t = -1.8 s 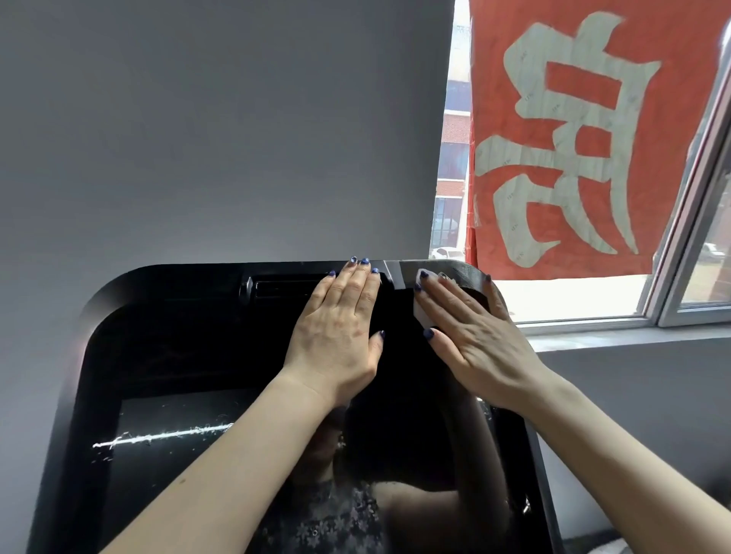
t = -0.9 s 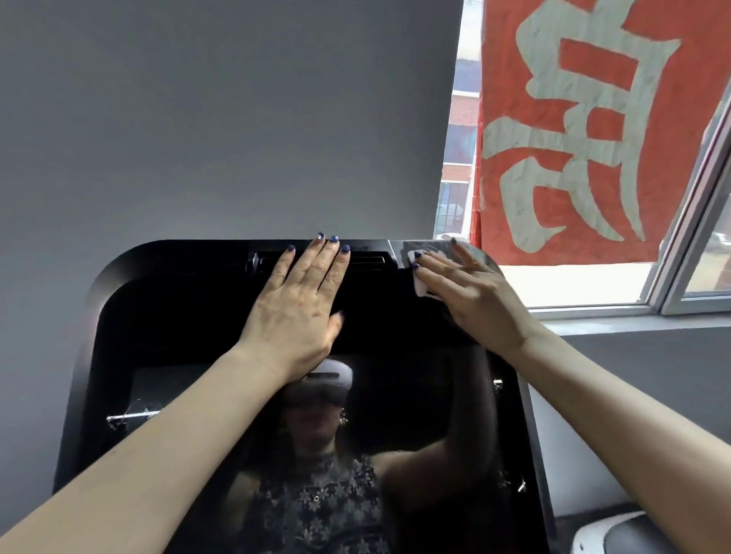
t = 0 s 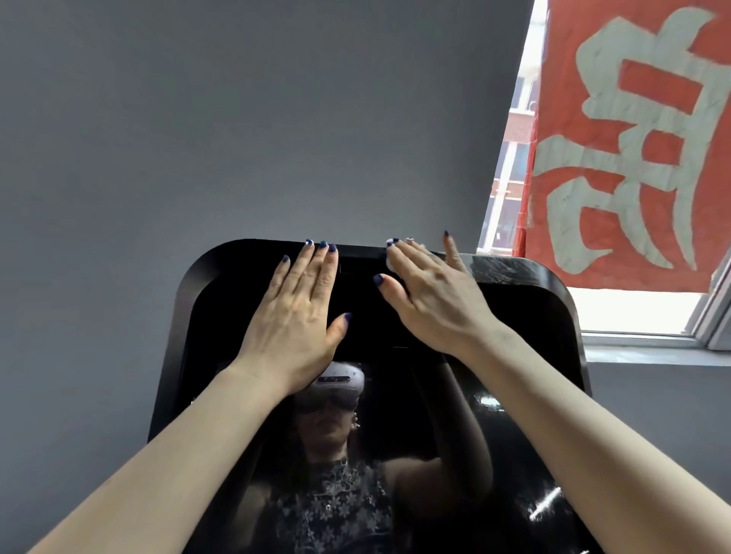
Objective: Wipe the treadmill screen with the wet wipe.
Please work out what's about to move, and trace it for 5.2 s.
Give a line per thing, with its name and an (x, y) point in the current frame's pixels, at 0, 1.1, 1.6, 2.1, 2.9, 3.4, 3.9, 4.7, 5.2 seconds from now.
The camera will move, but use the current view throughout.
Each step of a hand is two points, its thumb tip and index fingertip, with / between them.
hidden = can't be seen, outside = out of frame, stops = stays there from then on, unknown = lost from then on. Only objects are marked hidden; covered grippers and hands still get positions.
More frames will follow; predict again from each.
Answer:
white wet wipe: (402, 244) (394, 284) (389, 285) (383, 286) (389, 261) (366, 252) (323, 242) (288, 262) (272, 267)
left hand: (348, 310)/(326, 244) (327, 311)/(316, 245) (321, 313)/(316, 246) (318, 312)/(316, 247) (305, 334)/(304, 285) (280, 310)/(273, 256) (276, 314)/(271, 255) (232, 354)/(208, 293) (222, 357)/(198, 299)
right hand: (380, 274)/(387, 247) (423, 317)/(392, 280) unknown

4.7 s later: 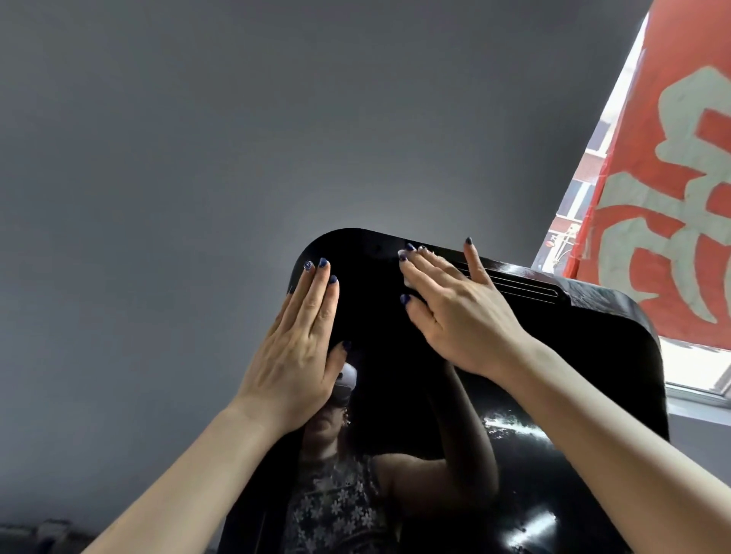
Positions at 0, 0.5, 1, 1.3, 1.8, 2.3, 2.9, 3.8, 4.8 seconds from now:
white wet wipe: (408, 258) (397, 261) (359, 232) (357, 239) (328, 272) (304, 270) (293, 298) (267, 348) (260, 407)
left hand: (343, 336)/(329, 275) (340, 337)/(320, 280) (331, 346)/(316, 290) (328, 356)/(314, 298) (315, 399)/(299, 338) (304, 439)/(284, 375) (289, 477)/(268, 412) outside/(248, 495) outside
right hand: (407, 296)/(403, 260) (384, 315)/(394, 254) (339, 274)/(357, 227) (337, 268)/(350, 224) (312, 310)/(321, 252) (296, 328)/(292, 276) (271, 363)/(267, 310) (244, 421)/(261, 371) (216, 497)/(238, 416)

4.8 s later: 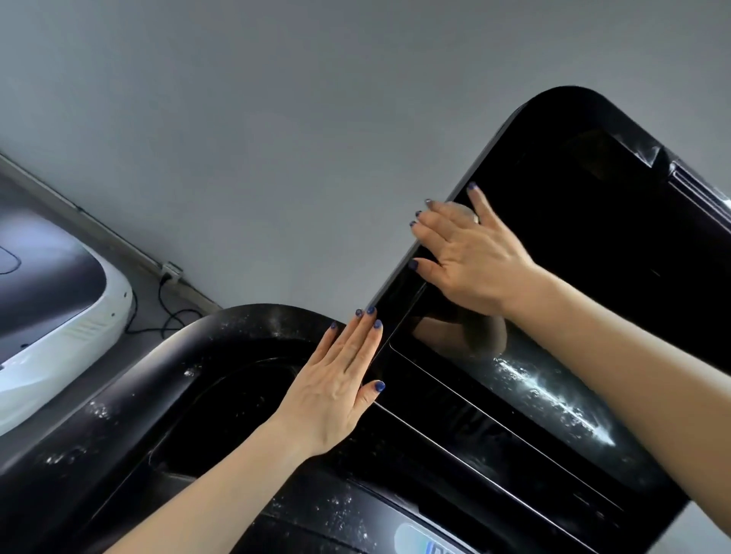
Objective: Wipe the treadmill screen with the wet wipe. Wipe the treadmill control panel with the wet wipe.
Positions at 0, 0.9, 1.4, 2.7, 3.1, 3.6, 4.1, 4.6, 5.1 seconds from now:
white wet wipe: (452, 215) (414, 270) (398, 296) (319, 400) (268, 448) (304, 456) (326, 451) (348, 452) (380, 455)
left hand: (380, 375)/(372, 321) (353, 416)/(351, 357) (335, 438)/(334, 379) (260, 513)/(265, 458) (249, 521)/(254, 461) (247, 520)/(254, 461) (276, 539)/(272, 478) (270, 535)/(276, 478) (272, 542)/(274, 479)
right hand: (411, 257)/(415, 220) (387, 315)/(378, 272) (375, 341)/(373, 300) (332, 445)/(326, 388) (267, 503)/(268, 436) (292, 511)/(300, 434) (333, 520)/(320, 443) (355, 523)/(345, 451) (383, 523)/(382, 458)

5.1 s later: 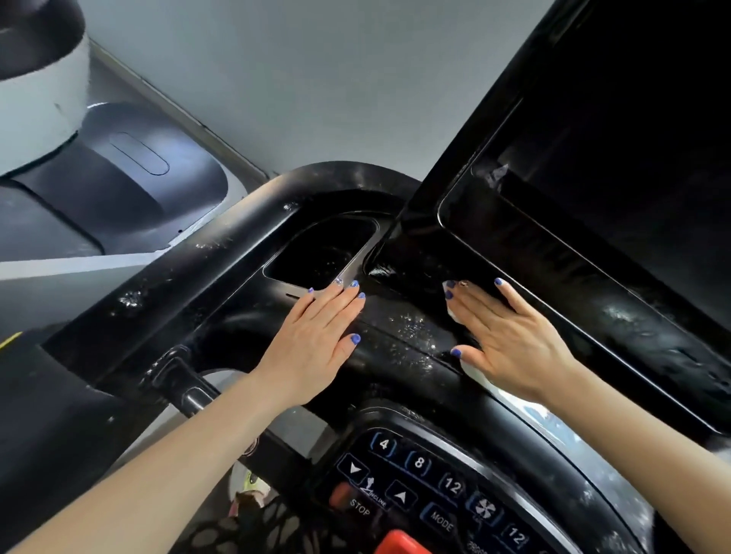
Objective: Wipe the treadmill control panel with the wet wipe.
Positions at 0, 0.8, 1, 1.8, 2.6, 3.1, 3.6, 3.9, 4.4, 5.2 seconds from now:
white wet wipe: (453, 290) (465, 305) (488, 315) (510, 334) (556, 362) (579, 387) (562, 371) (572, 385) (567, 381) (607, 402)
left hand: (353, 331)/(356, 296) (375, 341)/(371, 296) (381, 341)/(373, 295) (408, 338)/(407, 298) (406, 343)/(407, 302) (447, 355)/(435, 316) (457, 366)/(444, 321) (455, 368)/(446, 323) (498, 398)/(488, 344) (501, 407)/(491, 347)
right hand: (451, 339)/(455, 298) (461, 356)/(462, 313) (482, 369)/(485, 323) (507, 389)/(498, 340) (547, 405)/(548, 370) (599, 446)/(547, 370) (559, 422)/(548, 378) (579, 442)/(552, 379) (588, 437)/(565, 391) (600, 453)/(584, 401)

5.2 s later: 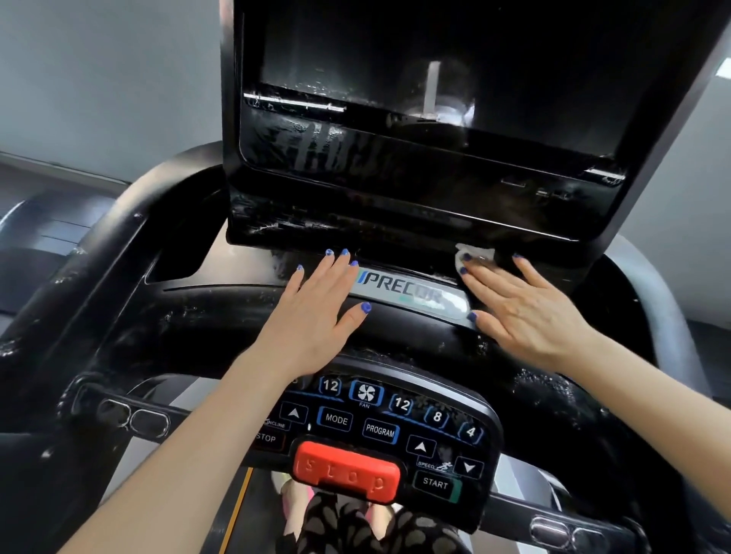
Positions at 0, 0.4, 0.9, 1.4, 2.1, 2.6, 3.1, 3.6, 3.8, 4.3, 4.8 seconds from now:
white wet wipe: (473, 259) (497, 268) (512, 267) (525, 272) (562, 304) (567, 309) (588, 301) (575, 268) (579, 276) (577, 333) (579, 325)
left hand: (363, 303)/(353, 257) (392, 310)/(382, 260) (431, 319)/(418, 269) (430, 322)/(418, 270) (504, 337)/(495, 285) (525, 335)/(518, 289) (521, 337)/(521, 301) (517, 336)/(517, 301) (518, 337)/(514, 302) (542, 358)/(526, 304) (534, 364)/(516, 306)
right hand: (470, 305)/(465, 269) (491, 314)/(484, 272) (501, 309)/(498, 273) (508, 316)/(508, 275) (562, 349)/(540, 301) (570, 348)/(541, 314) (617, 309)/(583, 312) (596, 285)/(581, 282) (595, 290)/(574, 296) (597, 346)/(582, 332) (544, 363)/(561, 319)

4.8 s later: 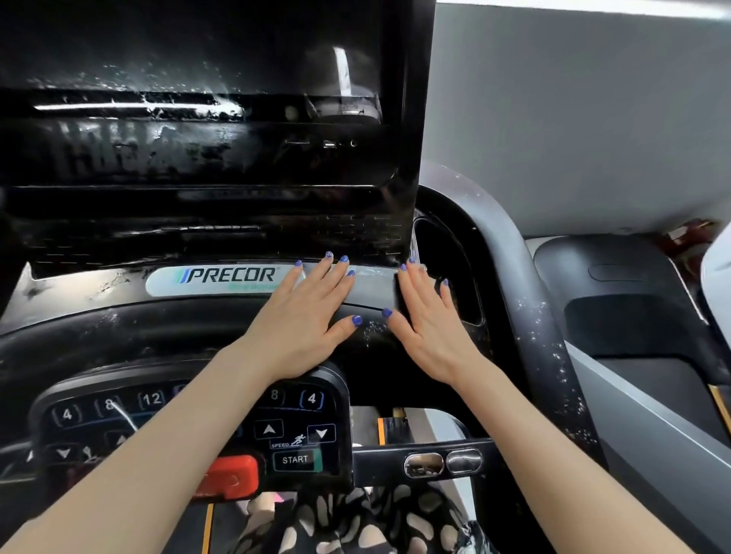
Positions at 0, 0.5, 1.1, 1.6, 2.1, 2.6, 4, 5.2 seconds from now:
white wet wipe: (412, 265) (395, 288) (435, 306) (450, 326) (476, 339) (466, 368) (423, 352) (416, 320)
left hand: (359, 314)/(352, 263) (359, 317)/(349, 267) (366, 334)/(354, 280) (362, 339)/(359, 289) (359, 332)/(355, 290) (314, 346)/(308, 312) (312, 349)/(309, 313) (303, 337)/(287, 308)
right hand: (385, 310)/(402, 264) (385, 337)/(382, 287) (417, 348)/(425, 303) (428, 371)/(447, 317) (482, 399)/(475, 347) (504, 408)/(471, 380) (454, 398)/(416, 364) (427, 324)/(414, 313)

